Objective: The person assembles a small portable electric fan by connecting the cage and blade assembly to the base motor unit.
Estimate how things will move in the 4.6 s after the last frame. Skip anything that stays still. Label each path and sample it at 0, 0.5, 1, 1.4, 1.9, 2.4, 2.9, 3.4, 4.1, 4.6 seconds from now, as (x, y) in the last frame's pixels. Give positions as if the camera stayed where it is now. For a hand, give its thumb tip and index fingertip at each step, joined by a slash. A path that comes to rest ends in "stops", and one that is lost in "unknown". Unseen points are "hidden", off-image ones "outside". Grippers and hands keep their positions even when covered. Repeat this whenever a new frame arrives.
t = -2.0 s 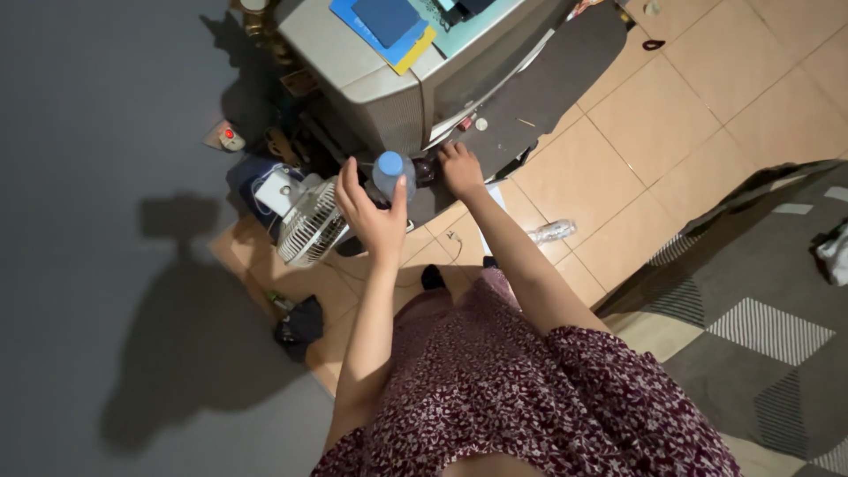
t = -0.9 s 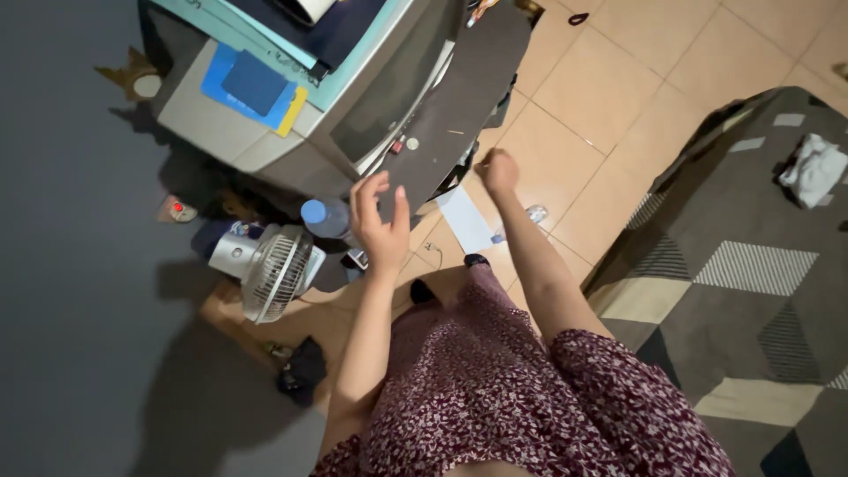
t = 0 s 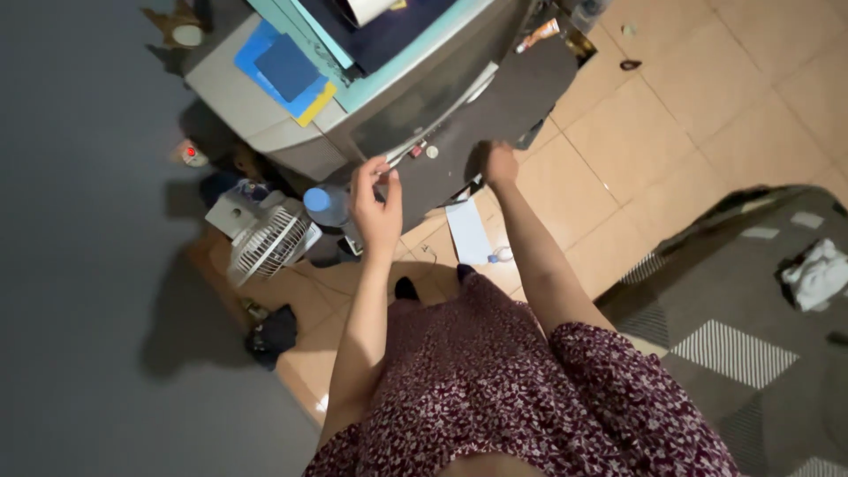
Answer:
small round white cap: (432, 152) (432, 152) (431, 150) (409, 165) (383, 183) stops
small red and silver item: (417, 150) (417, 150) (417, 150) (417, 150) (430, 136) (436, 134) (459, 144) (580, 148) (792, 112) (838, 31)
left hand: (392, 172)/(383, 158) (417, 167)/(409, 153) (372, 198)/(361, 187) (358, 195)/(348, 184) (343, 211)/(334, 201) (320, 220)/(312, 211) (328, 210)/(318, 199) (409, 189)/(403, 181) (636, 146)/(637, 132) (745, 64)/(749, 46)
right hand: (482, 146)/(486, 142) (469, 146)/(471, 138) (427, 160)/(432, 148) (396, 179)/(402, 173) (416, 158)/(428, 131) (425, 135)/(442, 122) (451, 146)/(466, 138) (569, 150)/(584, 137) (760, 121)/(793, 99) (797, 47)/(835, 18)

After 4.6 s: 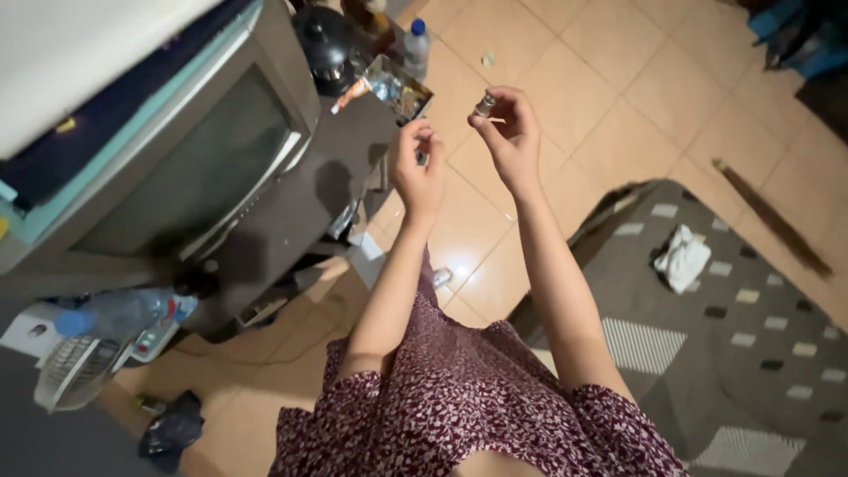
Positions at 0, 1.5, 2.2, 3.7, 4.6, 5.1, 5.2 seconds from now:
small red and silver item: (485, 105) outside outside hidden hidden hidden hidden
left hand: (433, 135)/(427, 122) outside (367, 28)/(357, 29) (411, 53)/(405, 60) (469, 90)/(468, 100) (543, 163)/(548, 177) (556, 182)/(562, 197)
right hand: (474, 116)/(489, 91) outside outside (287, 9)/outside (359, 12)/(351, 6) (443, 114)/(433, 113) (453, 135)/(444, 135)

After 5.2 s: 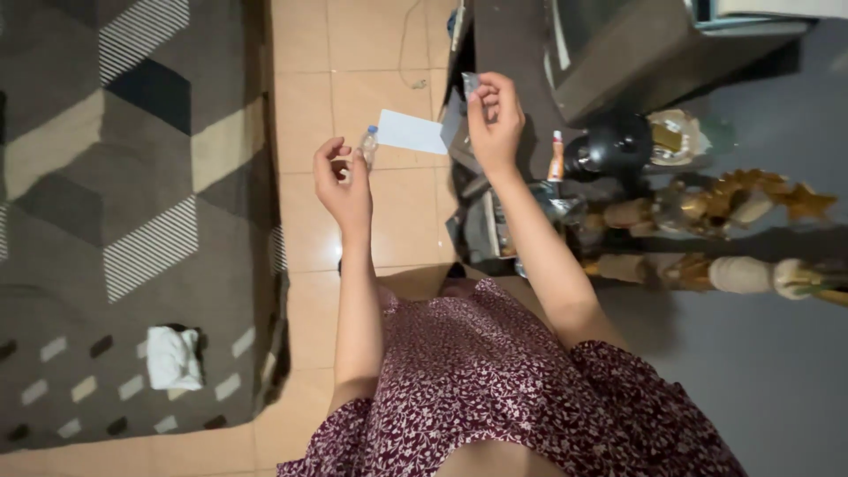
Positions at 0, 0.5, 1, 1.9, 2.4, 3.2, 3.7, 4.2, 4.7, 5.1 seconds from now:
clear plastic bottle with light blue cap: (367, 148) (367, 148) (367, 148) (367, 148) (367, 156) (397, 139) (426, 147) (434, 131) (385, 63) (345, 32)
plastic bottle with dark blue cap: (545, 270) (545, 270) (545, 270) (545, 270) (545, 270) (545, 270) (565, 286) (528, 235) (421, 106) (376, 75)
left hand: (357, 154)/(342, 141) (274, 112)/(260, 96) (299, 133)/(285, 117) (359, 160)/(336, 146) (370, 179)/(354, 164) (402, 171)/(390, 149) (420, 185)/(410, 158) (415, 175)/(400, 143) (360, 122)/(330, 71) (316, 98)/(280, 29)
right hand: (476, 93)/(484, 77) (385, 93)/(393, 78) (390, 127)/(400, 118) (396, 147)/(401, 137) (416, 155)/(424, 147) (534, 274)/(539, 310) (552, 273)/(572, 306) (511, 230)/(536, 250) (384, 113)/(437, 90) (336, 87)/(395, 55)

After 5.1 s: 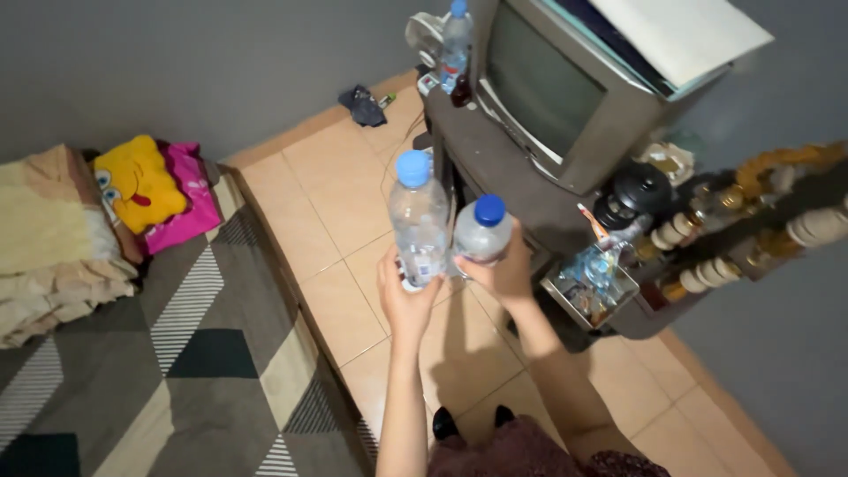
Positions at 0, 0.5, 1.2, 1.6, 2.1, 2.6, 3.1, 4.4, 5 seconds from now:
clear plastic bottle with light blue cap: (417, 223) (414, 198) (427, 114) (444, 84) (456, 90) (460, 84) (454, 84) (474, 76) (474, 76)
plastic bottle with dark blue cap: (481, 236) (476, 207) (484, 102) (481, 90) (479, 99) (480, 98) (477, 91) (482, 82) (482, 82)
left hand: (442, 276)/(399, 243) (440, 249)/(398, 217) (440, 155)/(412, 126) (446, 120)/(433, 89) (455, 122)/(451, 89) (457, 110)/(451, 89) (459, 109)/(444, 87) (269, 4)/outside outside
right hand: (457, 259)/(492, 217) (453, 231)/(487, 185) (463, 121)/(493, 90) (462, 96)/(496, 77) (461, 105)/(494, 88) (461, 101)/(496, 91) (460, 96)/(496, 84) outside outside

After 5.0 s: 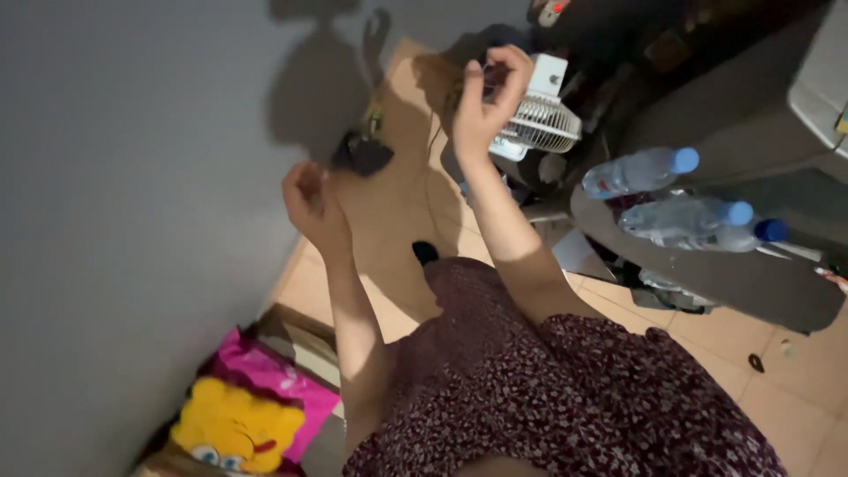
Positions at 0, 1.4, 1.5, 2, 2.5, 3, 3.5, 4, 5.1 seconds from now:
small white electric fan with cord: (537, 117) (539, 108) (536, 112) (524, 135) (526, 135) (527, 125) (552, 80) (571, 94) (559, 340)
left hand: (326, 175)/(308, 165) (558, 38)/(586, 35) (551, 41)/(584, 38) (531, 74)/(573, 68) (532, 77)/(564, 75) (529, 68)/(561, 65) (549, 19)/outside outside (508, 285)/(669, 248)
right hand: (474, 63)/(492, 57) (660, 118)/(658, 126) (660, 117)/(657, 125) (634, 135)/(630, 143) (620, 130)/(615, 135) (620, 124)/(614, 129) (609, 118)/(606, 122) (536, 147)/(542, 155) (473, 326)/(493, 320)

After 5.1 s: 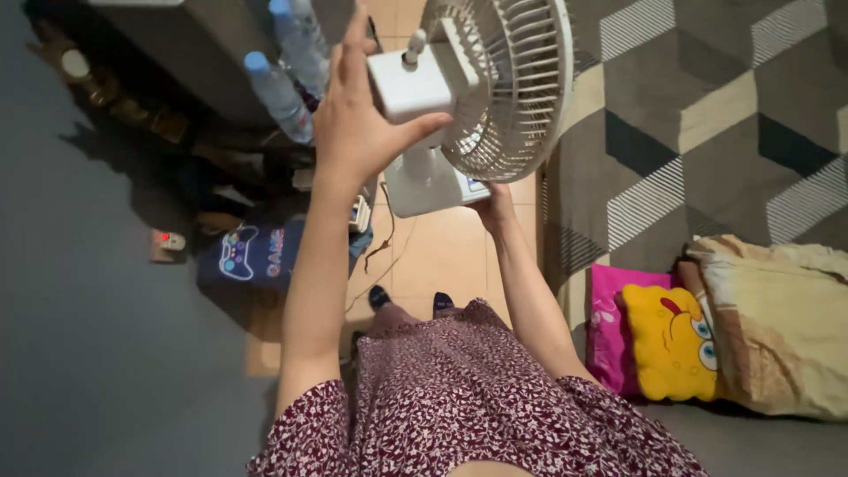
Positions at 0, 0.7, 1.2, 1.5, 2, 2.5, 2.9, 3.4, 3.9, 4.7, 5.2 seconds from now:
small white electric fan with cord: (457, 99) (480, 59) (471, 47) (462, 24) outside outside outside outside (502, 1) outside outside
left hand: (441, 132)/(360, 20) (478, 98)/(461, 81) (480, 92)/(462, 69) (489, 59)/(469, 38) (471, 12)/(446, 3) (469, 34)/(451, 26) (475, 49)/(460, 46) (503, 63)/(487, 47) (527, 58)/(521, 54) (452, 1)/(448, 2) (478, 49)/(461, 31)
right hand: (482, 168)/(469, 158) (541, 134)/(525, 145) (571, 128)/(542, 143) (491, 174)/(511, 157) (494, 140)/(499, 133) (549, 62)/(548, 50) outside (564, 34)/outside (575, 77)/(561, 55) (502, 144)/(502, 136) (607, 30)/outside

